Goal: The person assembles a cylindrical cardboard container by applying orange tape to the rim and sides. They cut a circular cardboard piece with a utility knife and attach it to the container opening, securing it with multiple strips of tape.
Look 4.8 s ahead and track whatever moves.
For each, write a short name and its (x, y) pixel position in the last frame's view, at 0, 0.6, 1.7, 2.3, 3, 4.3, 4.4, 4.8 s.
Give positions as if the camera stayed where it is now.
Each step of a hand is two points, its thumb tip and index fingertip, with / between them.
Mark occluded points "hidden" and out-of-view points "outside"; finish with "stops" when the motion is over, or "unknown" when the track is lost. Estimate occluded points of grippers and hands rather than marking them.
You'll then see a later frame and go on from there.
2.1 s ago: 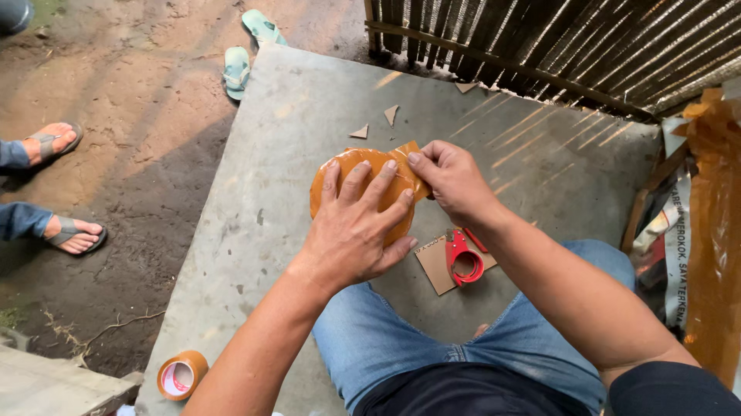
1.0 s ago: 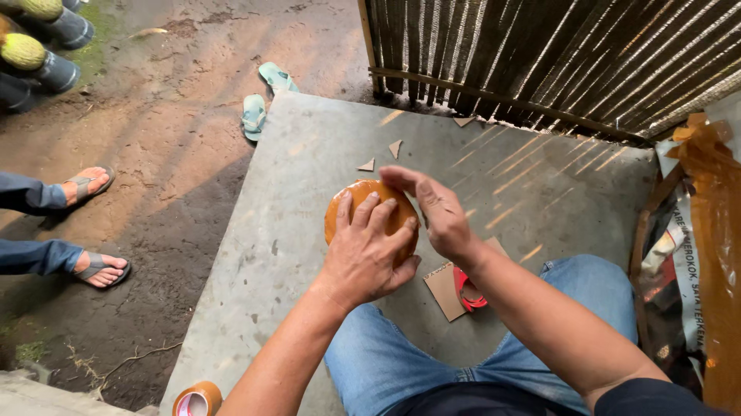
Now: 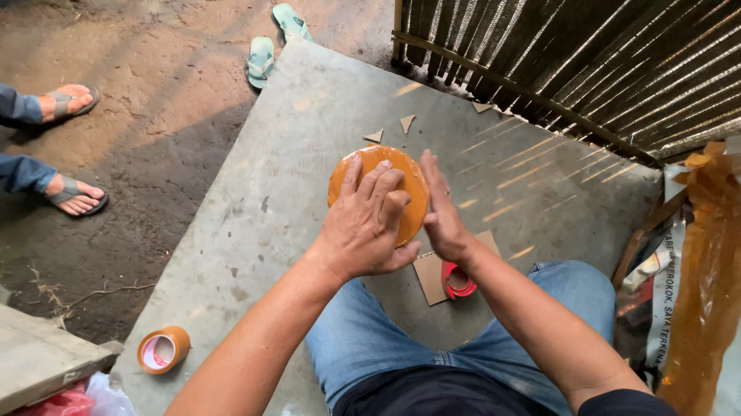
taped cardboard tube: (379, 193) (384, 182) (382, 232) (287, 263) (302, 246) (382, 259) (371, 259) (400, 245)
left hand: (417, 244)/(402, 196) (443, 225)/(406, 142) (330, 220)/(343, 180) (175, 279)/(204, 250) (179, 298)/(191, 273) (327, 219)/(333, 201) (307, 238)/(304, 195) (426, 295)/(393, 195)
right hand: (426, 213)/(424, 147) (453, 164)/(393, 148) (429, 203)/(392, 200) (380, 207)/(385, 201) (412, 190)/(410, 192) (378, 314)/(404, 256) (382, 311)/(409, 251) (442, 270)/(482, 197)

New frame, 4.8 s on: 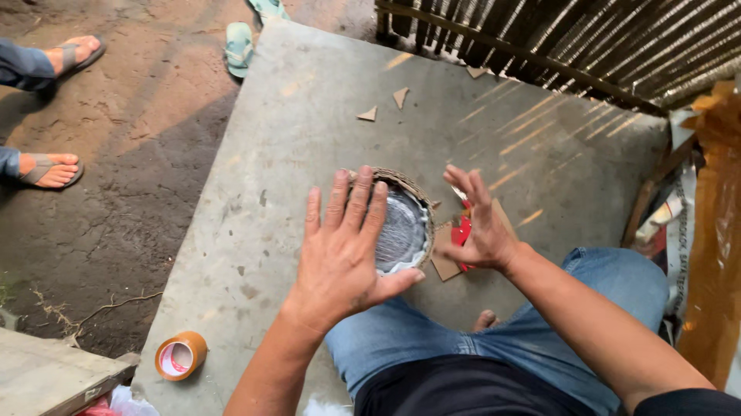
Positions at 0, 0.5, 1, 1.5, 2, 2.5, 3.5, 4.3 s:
taped cardboard tube: (391, 226) (370, 233) (361, 211) stops
red tape dispenser: (462, 239) (459, 237) (507, 277) (460, 319) (462, 292) (464, 283) (537, 304) (572, 283)
nearly empty orange tape roll: hidden hidden hidden (475, 298) hidden hidden hidden (558, 310)
left hand: (422, 272)/(380, 177) (392, 275)/(340, 188) (334, 264)/(330, 241) (394, 316)/(398, 309) (301, 178)/(305, 185) (293, 160)/(294, 172) (464, 310)/(439, 301) (555, 322)/(531, 278)
right hand: (437, 245)/(469, 169) (449, 257)/(459, 221) (520, 320)/(524, 251) (488, 361)/(469, 350) (476, 322)/(456, 243) (493, 311)/(468, 240) (560, 338)/(544, 268) (636, 295)/(581, 269)

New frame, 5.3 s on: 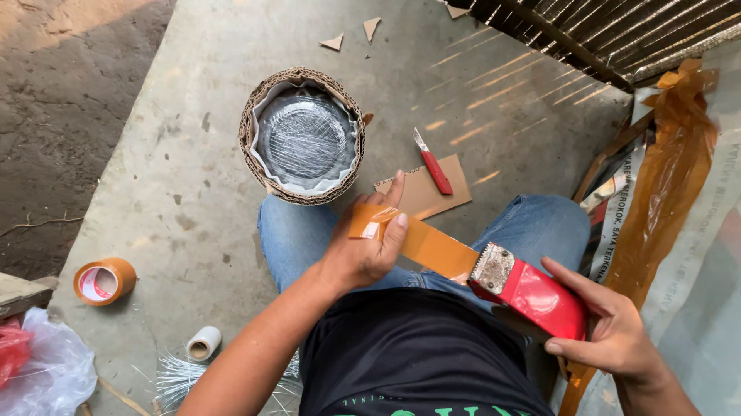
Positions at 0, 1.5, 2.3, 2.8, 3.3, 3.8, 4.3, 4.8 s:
red tape dispenser: (527, 291) (451, 249) (451, 249) (451, 249) (451, 249) (451, 249) (459, 233) (448, 231)
red utility knife: (433, 165) (454, 170) (432, 219) (437, 227) (430, 176) (434, 175) stops
piece of orange tape: (376, 222) (404, 222) (406, 223) (417, 225) (290, 255) (288, 246) stops
left hand: (406, 224)/(399, 178) (374, 239)/(382, 209) (386, 234)/(398, 210) (391, 259)/(399, 214) (270, 269)/(265, 244) (226, 314)/(223, 308) (344, 275)/(341, 265) (427, 233)/(428, 226)
right hand: (549, 347)/(547, 266) (448, 205)/(464, 185) (422, 262)/(421, 248) (416, 244)/(412, 238) (433, 198)/(440, 191) (434, 199)/(447, 190) (450, 254)/(448, 247) (461, 243)/(448, 236)

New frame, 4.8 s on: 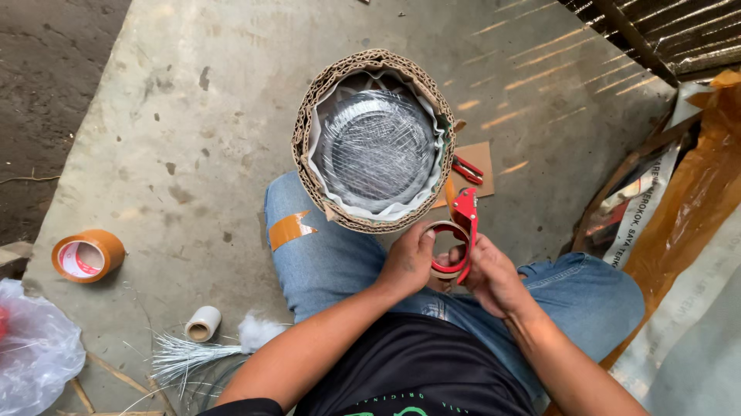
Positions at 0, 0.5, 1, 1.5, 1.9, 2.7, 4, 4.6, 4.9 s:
red tape dispenser: (459, 235) (449, 206) (410, 197) (401, 202) (397, 203) (456, 397) stops
full orange tape roll: (88, 255) (88, 255) (88, 255) (91, 253) (75, 267) (400, 312) (466, 252) (478, 299) (479, 288)
nearly empty orange tape roll: (446, 250) (386, 290) (191, 269) (193, 246) stops
left hand: (435, 233)/(436, 223) (369, 265)/(381, 250) (186, 272)/(184, 271) (137, 242)/(128, 245) (95, 291)/(102, 275) (371, 241)/(387, 260) (436, 226)/(434, 202) (452, 264)/(481, 242) (450, 253)/(470, 230)
right hand: (471, 250)/(456, 238) (471, 218)/(465, 225) (425, 185)/(425, 183) (431, 194)/(433, 191) (433, 211)/(439, 200) (443, 305)/(429, 295) (487, 258)/(473, 244) (487, 248)/(470, 247) (482, 264)/(465, 238)

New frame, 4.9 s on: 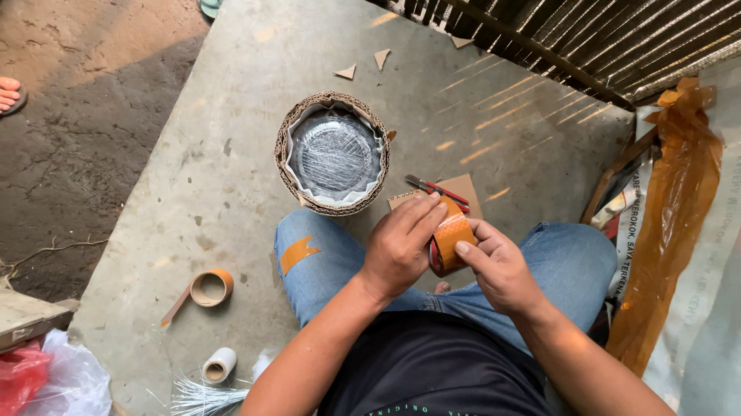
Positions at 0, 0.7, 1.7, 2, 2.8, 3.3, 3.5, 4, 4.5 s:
full orange tape roll: (452, 238) (460, 207) (444, 231) (459, 248) (438, 216) (417, 215) (441, 232) (461, 241) (446, 237)
left hand: (432, 230)/(442, 203) (440, 234)/(413, 186) (440, 230)/(431, 235) (454, 233)/(438, 244) (446, 242)/(425, 187) (410, 211)/(402, 188) (434, 230)/(426, 200) (441, 240)/(436, 208) (416, 223)/(430, 199)
right hand: (462, 242)/(447, 226) (497, 203)/(468, 190) (494, 229)/(487, 228) (487, 246)/(473, 232) (457, 234)/(441, 212) (437, 229)/(423, 213) (459, 239)/(445, 225) (497, 221)/(477, 223) (472, 243)/(455, 239)

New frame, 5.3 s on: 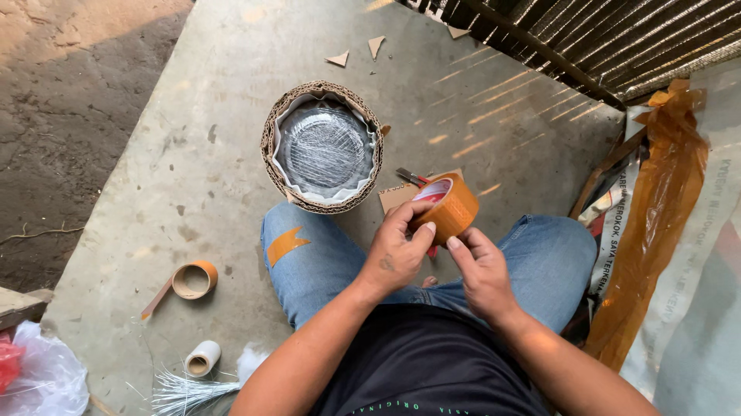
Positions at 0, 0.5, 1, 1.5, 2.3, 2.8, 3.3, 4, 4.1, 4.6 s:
full orange tape roll: (445, 208) (448, 235) (461, 211) (462, 213) (465, 219) (471, 216) (472, 213) (466, 204) (466, 204) (453, 205)
left hand: (433, 227)/(438, 209) (446, 236)/(440, 205) (449, 239)/(440, 207) (449, 243)/(437, 218) (446, 241)/(436, 232) (450, 244)/(439, 225) (448, 239)/(440, 232) (428, 218)/(426, 214) (428, 220)/(425, 216) (429, 240)/(419, 227)
right hand: (457, 241)/(447, 236) (455, 272)/(453, 241) (452, 251)/(459, 222) (450, 254)/(460, 229) (447, 258)/(456, 239) (448, 256)/(459, 239) (449, 251)/(456, 235) (447, 241)/(456, 228) (447, 240)/(455, 225) (445, 242)/(452, 220)

